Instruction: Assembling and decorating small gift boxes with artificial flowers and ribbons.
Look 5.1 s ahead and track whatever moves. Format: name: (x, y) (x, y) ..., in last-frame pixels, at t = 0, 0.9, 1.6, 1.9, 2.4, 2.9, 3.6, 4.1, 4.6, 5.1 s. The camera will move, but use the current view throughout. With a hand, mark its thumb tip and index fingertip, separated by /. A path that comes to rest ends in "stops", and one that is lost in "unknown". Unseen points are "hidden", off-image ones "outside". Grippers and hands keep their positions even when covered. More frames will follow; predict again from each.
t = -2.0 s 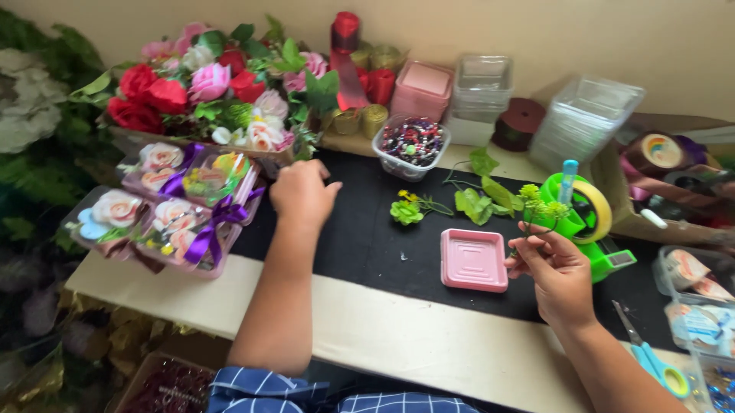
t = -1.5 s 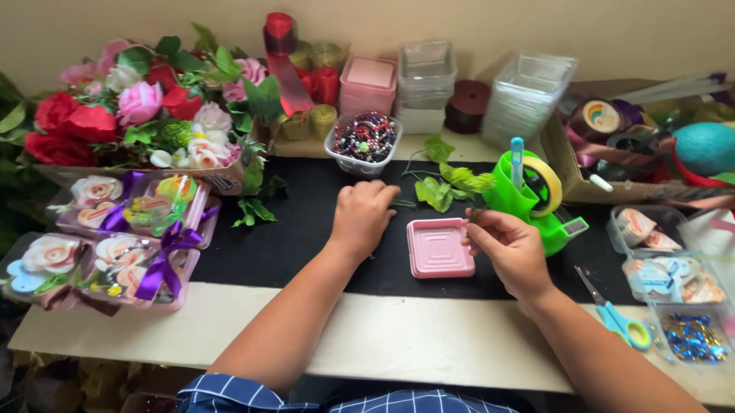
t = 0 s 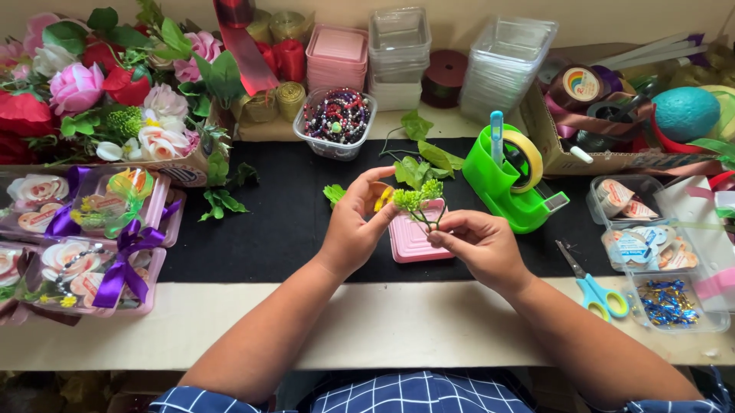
green bud sprig: (419, 202) (441, 182) (443, 181) (424, 203) (438, 208) (410, 217) (429, 217) (438, 245) (443, 249) (444, 248)
yellow flower sprig: (384, 198) (407, 192) (408, 183) (399, 186) (391, 196) (402, 215) hidden hidden hidden hidden
left hand: (401, 203)/(397, 174) (423, 243)/(416, 226) (408, 220)/(393, 207) (438, 241)/(437, 223) (419, 226)/(423, 221) (419, 230)/(412, 209) (427, 245)/(433, 241) (427, 242)/(423, 242) (426, 248)/(431, 246) (427, 247)/(430, 245)
right hand: (441, 237)/(438, 227) (454, 227)/(452, 217) (454, 226)/(451, 217) (444, 238)/(441, 225) (452, 223)/(448, 219) (450, 229)/(448, 224) (449, 248)/(447, 242) (543, 178)/(548, 165) (542, 200)/(539, 204) (571, 210)/(565, 217)

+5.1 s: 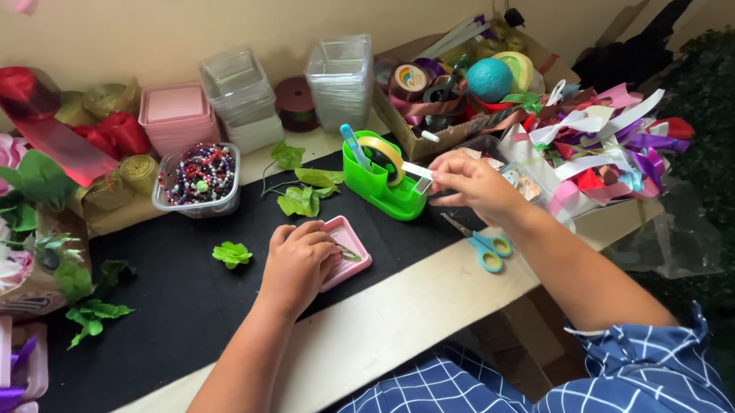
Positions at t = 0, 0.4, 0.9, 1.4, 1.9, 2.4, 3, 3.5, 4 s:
piece of tape: (417, 171) (420, 183) (426, 203) (333, 237) (336, 235) (338, 234) hidden hidden hidden
right hand: (436, 178)/(434, 185) (434, 195)/(437, 201) (439, 211)/(424, 197) (347, 247)/(323, 235) (342, 244)/(333, 237) (349, 251)/(339, 230) (364, 241)/(351, 225) (371, 258)/(353, 252) (364, 274)/(344, 264)

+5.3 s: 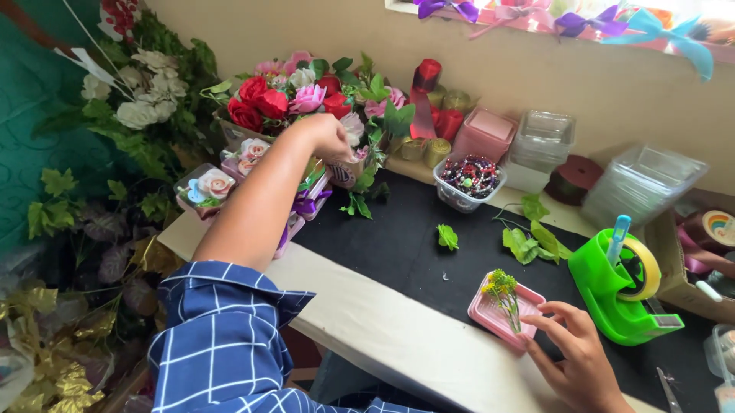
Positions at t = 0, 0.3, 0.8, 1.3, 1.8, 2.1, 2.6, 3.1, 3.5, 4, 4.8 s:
pink square box base: (505, 312) (509, 313) (508, 311) (517, 312) (517, 312) (525, 308) (531, 304) (530, 306) (535, 311) stops
pale pink artificial flower: (351, 126) (354, 126) (357, 127) (484, 156) (560, 290) (547, 292) (558, 281) (559, 279) (562, 276) (564, 279) (573, 281)
left hand: (348, 161)/(343, 152) (350, 119)/(348, 116) (348, 111)/(344, 105) (465, 150)/(480, 138) (543, 294)/(550, 256) (510, 327)/(555, 261) (520, 331)/(551, 259) (530, 312)/(544, 281) (522, 297)/(541, 281) (530, 270)/(535, 261) (531, 278)/(531, 274)
right hand: (525, 342)/(525, 318) (528, 341)/(530, 320) (530, 340)/(533, 321) (554, 324)/(564, 308) (556, 300)/(562, 294) (552, 302)/(564, 309) (551, 296)/(570, 278) (557, 298)/(575, 281) (564, 288)/(576, 282) (571, 283)/(584, 273) (500, 161)/(501, 155)

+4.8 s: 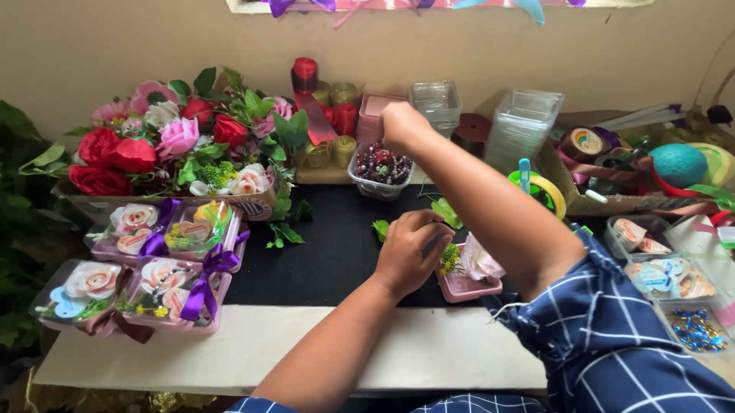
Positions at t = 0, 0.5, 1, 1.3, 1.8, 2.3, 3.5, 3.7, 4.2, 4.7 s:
pale pink artificial flower: (483, 257) (483, 257) (483, 257) (483, 257) (483, 257) (483, 257) (476, 237) (476, 238) (477, 241) (478, 250)
dark beaded bracelet: hidden (460, 180) (452, 234) (470, 248) (476, 254) (471, 256) (459, 272) (461, 278) stops
left hand: (449, 240)/(448, 236) (448, 233)/(435, 193) (442, 234)/(438, 219) (466, 256)/(470, 242) (461, 260)/(469, 252) (458, 257)/(463, 240) (454, 265)/(462, 248) (449, 259)/(451, 249) (462, 262)/(469, 238) (467, 273)/(481, 246)
right hand: (389, 138)/(387, 132) (489, 171)/(482, 157) (479, 260)/(475, 248) (486, 257)/(482, 246) (483, 266)/(493, 225) (487, 263)/(481, 239) (472, 262)/(472, 250) (482, 248)/(483, 233) (487, 243)/(491, 219) outside

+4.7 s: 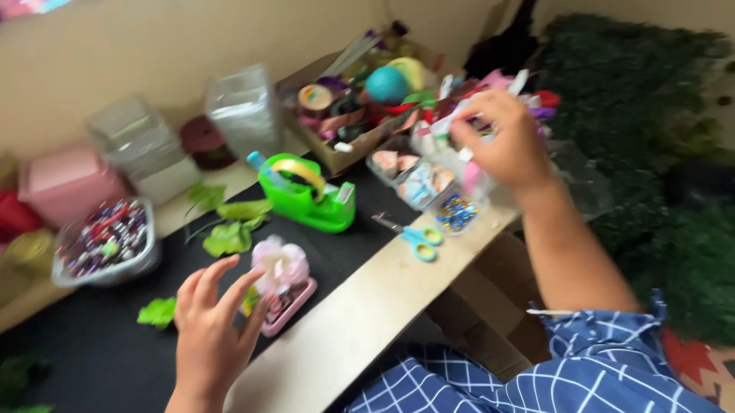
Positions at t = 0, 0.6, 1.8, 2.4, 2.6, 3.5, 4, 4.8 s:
pink square box base: (283, 303) (283, 303) (283, 303) (283, 303) (283, 303) (283, 303) (283, 303) (262, 298)
heart-shaped paper tag: hidden hidden hidden hidden (427, 177) (287, 228) (252, 287) (237, 312)
left hand: (269, 304)/(262, 272) (262, 304)/(255, 280) (259, 303)/(252, 279) (259, 305)/(253, 280) (259, 305)/(253, 281) (232, 287)/(224, 268) (228, 294)/(218, 286) (243, 308)/(222, 264)
right hand: (456, 127)/(465, 119) (534, 145)/(536, 138) (438, 181)/(435, 171) (434, 177)/(434, 168) (432, 176)/(435, 168) (316, 218)/(310, 212) (268, 285)/(250, 284) (257, 303)/(244, 297)

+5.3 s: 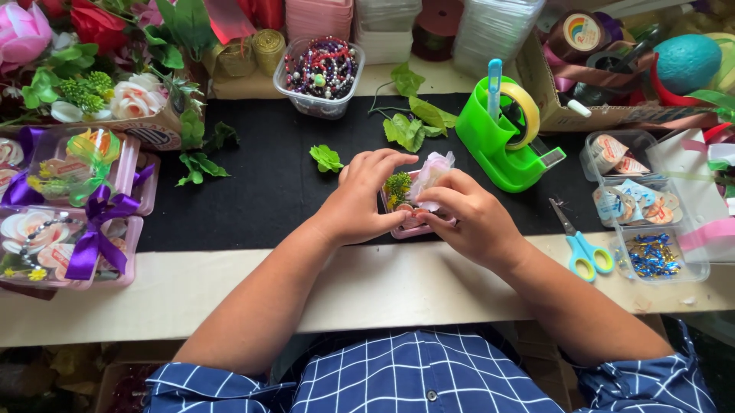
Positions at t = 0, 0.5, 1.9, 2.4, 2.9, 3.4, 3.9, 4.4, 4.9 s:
pale pink artificial flower: (433, 176) (433, 176) (433, 176) (433, 176) (433, 176) (432, 191) (427, 189) stops
clear plastic box cover: hidden hidden (544, 212) (513, 257) (409, 199) (408, 194) stops
left hand: (406, 217)/(414, 161) (417, 224)/(418, 165) (400, 248)/(404, 152) (389, 259)/(394, 155) (386, 249)/(373, 134) (395, 231)/(390, 157) (398, 231)/(392, 159) stops
right hand: (423, 219)/(420, 200) (521, 53)/(527, 39) (584, 184)/(557, 173) (514, 298)/(506, 225) (414, 226)/(385, 166) (456, 197)/(456, 176) (442, 197)/(438, 173) (438, 191)/(436, 185) (448, 189)/(447, 167)

